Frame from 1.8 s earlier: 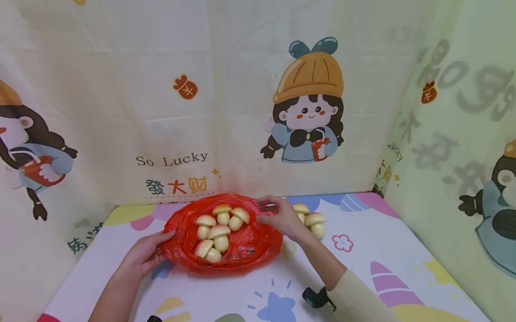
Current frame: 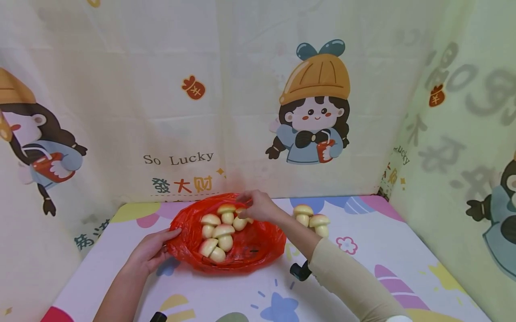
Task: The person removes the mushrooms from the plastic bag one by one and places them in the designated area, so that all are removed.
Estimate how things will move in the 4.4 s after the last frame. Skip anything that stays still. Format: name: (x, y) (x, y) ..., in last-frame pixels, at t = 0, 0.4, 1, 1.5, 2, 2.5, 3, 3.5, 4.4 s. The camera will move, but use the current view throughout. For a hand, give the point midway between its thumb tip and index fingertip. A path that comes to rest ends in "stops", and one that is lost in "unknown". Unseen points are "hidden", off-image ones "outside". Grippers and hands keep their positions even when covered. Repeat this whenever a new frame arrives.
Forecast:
right hand: (236, 210) (237, 215) (236, 220) (236, 220) (239, 218) (238, 219) (234, 222) stops

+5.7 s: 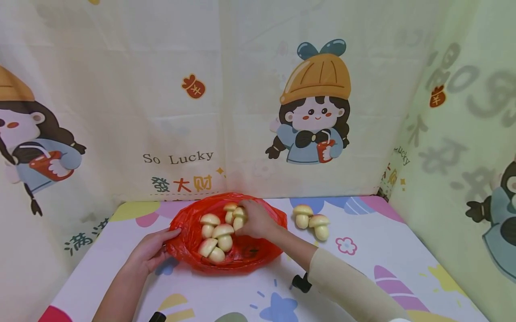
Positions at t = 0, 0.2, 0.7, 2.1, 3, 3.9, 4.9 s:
cream toy mushroom: (239, 218) (239, 217) (243, 216) (276, 216) (298, 218) (304, 227) (302, 235)
right hand: (233, 221) (234, 220) (237, 219) (271, 217) (294, 220) (300, 229) (300, 237)

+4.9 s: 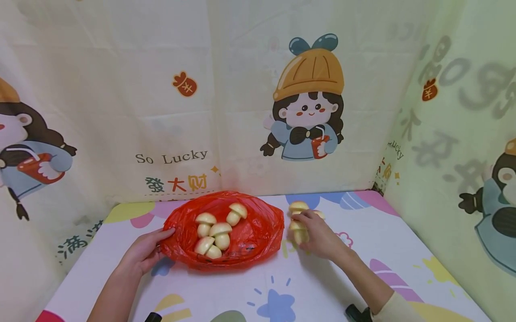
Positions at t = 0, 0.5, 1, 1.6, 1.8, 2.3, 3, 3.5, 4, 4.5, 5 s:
right hand: (296, 234) (297, 237) (296, 235) (297, 237) (297, 236) (295, 238) (290, 227) (290, 228) (277, 222) (251, 216) (241, 215)

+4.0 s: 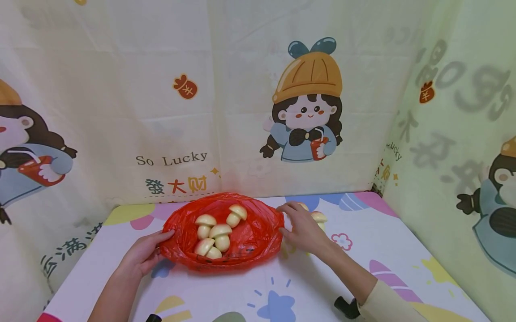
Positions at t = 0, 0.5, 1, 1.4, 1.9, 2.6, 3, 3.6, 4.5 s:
right hand: (277, 223) (251, 217) (241, 216) (237, 215) (231, 215) (226, 219) stops

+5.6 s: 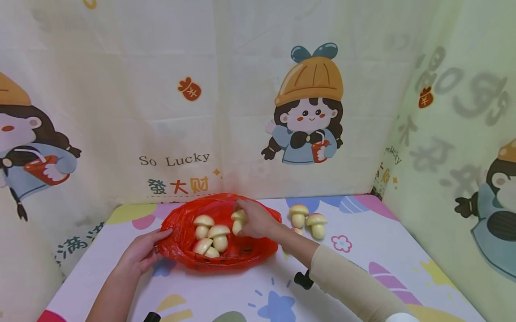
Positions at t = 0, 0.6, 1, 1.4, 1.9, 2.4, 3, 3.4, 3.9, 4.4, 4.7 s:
cream toy mushroom: (239, 222) (246, 222) (255, 221) (266, 223) (276, 231) (289, 241) (305, 248) (313, 250) (318, 253) (320, 255) (321, 257)
right hand: (232, 225) (239, 226) (249, 224) (259, 226) (269, 236) (284, 246) (301, 252) (309, 256) (315, 258) (320, 260) (320, 262)

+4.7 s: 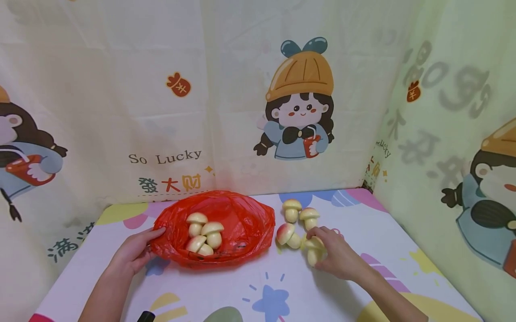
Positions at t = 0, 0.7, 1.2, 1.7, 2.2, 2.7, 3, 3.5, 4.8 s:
right hand: (313, 255) (313, 256) (311, 255) (304, 243) (289, 236) (286, 236) (288, 234) (288, 232) (292, 230)

